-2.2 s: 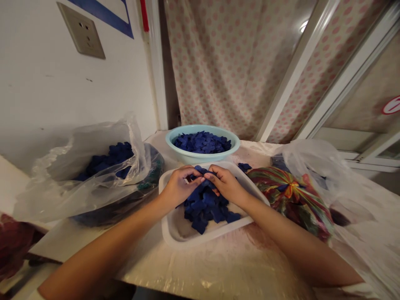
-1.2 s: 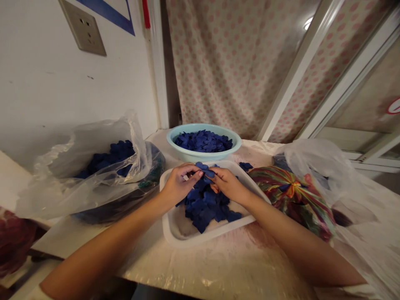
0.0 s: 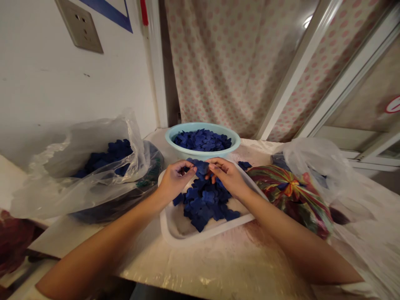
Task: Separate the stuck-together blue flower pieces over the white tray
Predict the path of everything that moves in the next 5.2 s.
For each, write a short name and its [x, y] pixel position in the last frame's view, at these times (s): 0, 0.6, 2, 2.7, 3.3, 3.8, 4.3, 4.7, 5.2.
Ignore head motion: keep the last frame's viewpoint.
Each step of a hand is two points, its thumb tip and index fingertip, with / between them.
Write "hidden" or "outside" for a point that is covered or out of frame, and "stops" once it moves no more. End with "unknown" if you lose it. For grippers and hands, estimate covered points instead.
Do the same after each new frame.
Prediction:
white plastic tray: [208, 202] [208, 202] [208, 202] [208, 202] [208, 202] [208, 201] [217, 213] stops
small stack of blue fabric flowers: [200, 166] [202, 173] [204, 174] [205, 170] [212, 170] hidden hidden hidden hidden
left hand: [197, 168]/[195, 172] [198, 173]/[199, 177] [203, 174]/[199, 181] [203, 175]/[198, 182] [192, 197]/[195, 189] [189, 209]/[199, 203] [203, 188]/[206, 192] [204, 181]/[204, 186] [203, 180]/[202, 182]
right hand: [207, 166]/[205, 168] [206, 170]/[207, 175] [215, 164]/[218, 165] [204, 171]/[212, 182] [210, 172]/[212, 169] [206, 177]/[209, 175] [230, 236]/[240, 249] [212, 182]/[215, 183] [208, 188]/[214, 193]

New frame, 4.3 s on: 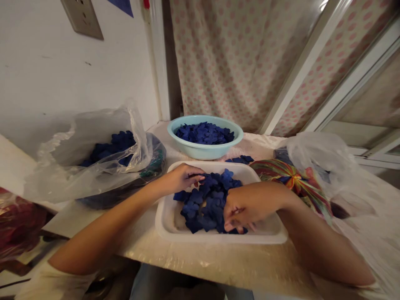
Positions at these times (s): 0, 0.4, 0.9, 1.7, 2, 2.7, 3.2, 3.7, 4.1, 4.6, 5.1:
left hand: [204, 179]/[206, 183] [205, 173]/[205, 178] [204, 171]/[203, 174] [202, 171]/[203, 170] [202, 178]/[204, 175] [204, 179]/[203, 176] [205, 179]/[204, 177] [205, 185]/[208, 182] stops
right hand: [229, 224]/[238, 236] [213, 174]/[216, 175] [209, 180]/[214, 184] [210, 171]/[209, 174] [208, 172]/[207, 177] [207, 176]/[206, 177] [208, 177]/[206, 178] [207, 178]/[210, 181] [209, 179]/[208, 181] [209, 181]/[209, 181] [209, 180]/[210, 184]

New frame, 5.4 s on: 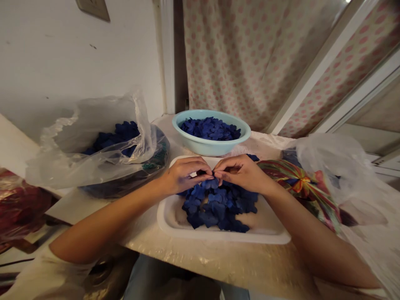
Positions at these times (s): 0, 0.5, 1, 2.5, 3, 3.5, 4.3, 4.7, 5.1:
stack of blue fabric flowers: [213, 175] [211, 174] [209, 168] [209, 167] [205, 169] [213, 163] [211, 166] stops
left hand: [210, 180]/[212, 176] [209, 174]/[209, 171] [209, 163]/[204, 169] [214, 172]/[203, 176] [210, 163]/[206, 164] [212, 172]/[210, 157] [212, 167]/[205, 160] [210, 163]/[203, 157] [211, 165]/[200, 162]
right hand: [215, 176]/[216, 182] [215, 172]/[212, 170] [217, 172]/[214, 171] [216, 165]/[219, 168] [214, 178]/[208, 172] [214, 172]/[218, 171] [216, 166]/[217, 168] [227, 160]/[225, 159] [214, 168]/[212, 167]

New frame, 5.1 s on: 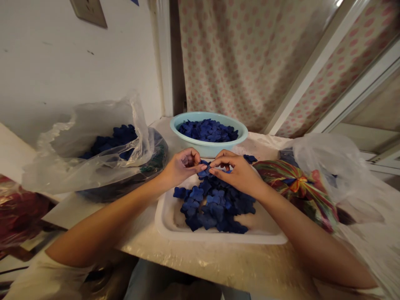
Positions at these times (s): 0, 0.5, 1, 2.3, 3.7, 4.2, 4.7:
stack of blue fabric flowers: [206, 167] [208, 165] [210, 167] [202, 158] [209, 171] [208, 167] [206, 166]
left hand: [208, 167]/[197, 164] [210, 171]/[205, 174] [210, 168]/[205, 173] [201, 157]/[200, 156] [210, 177]/[207, 175] [207, 170]/[203, 156] [207, 167]/[200, 156]
right hand: [211, 170]/[209, 169] [211, 170]/[211, 170] [215, 162]/[218, 166] [216, 174]/[212, 173] [212, 168]/[212, 171] [227, 155]/[228, 156] [211, 175]/[208, 170]

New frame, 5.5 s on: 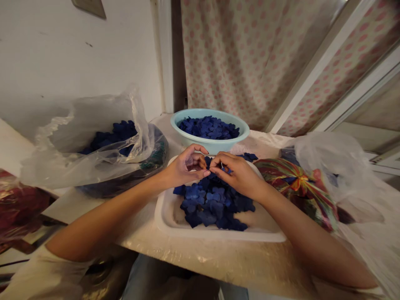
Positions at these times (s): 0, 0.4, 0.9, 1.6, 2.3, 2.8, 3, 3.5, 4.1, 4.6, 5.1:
stack of blue fabric flowers: [208, 163] [208, 164] [208, 166] [207, 169] [200, 156] [211, 165] [210, 166] [210, 166] [208, 165] [206, 157] [208, 157]
left hand: [210, 175]/[206, 156] [209, 176]/[204, 158] [207, 176]/[202, 160] [208, 177]/[198, 160] [198, 159]/[193, 155] [211, 176]/[207, 174] [212, 176]/[208, 174] [211, 177]/[207, 177] [204, 164]/[200, 171] [202, 157]/[198, 165] [204, 158]/[200, 166]
right hand: [212, 168]/[212, 171] [211, 170]/[212, 173] [209, 174]/[211, 175] [210, 178]/[212, 173] [224, 148]/[226, 154] [212, 166]/[214, 170] [210, 171]/[212, 173] [210, 172]/[212, 174] [215, 163]/[219, 166] [225, 155]/[228, 163] [219, 153]/[227, 164]

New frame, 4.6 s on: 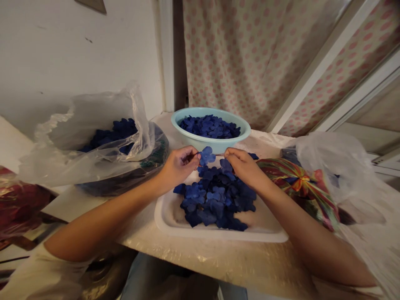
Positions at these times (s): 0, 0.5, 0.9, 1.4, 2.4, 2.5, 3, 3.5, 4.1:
stack of blue fabric flowers: [207, 156] [209, 156] [205, 151] [204, 150] [213, 163] [213, 163] [213, 164] [212, 165] [209, 162]
left hand: [203, 156]/[199, 164] [205, 157]/[200, 165] [201, 152]/[198, 160] [200, 150]/[197, 158] [209, 168]/[203, 175] [210, 169]/[203, 175] [212, 169]/[200, 173] [207, 165]/[208, 166] [206, 158]/[201, 161]
right hand: [226, 155]/[229, 163] [220, 152]/[228, 164] [215, 161]/[216, 150] [215, 160]/[220, 165] [212, 164]/[212, 156] [212, 166]/[212, 158] [215, 160]/[215, 159] [215, 162]/[220, 169] [214, 160]/[220, 168]

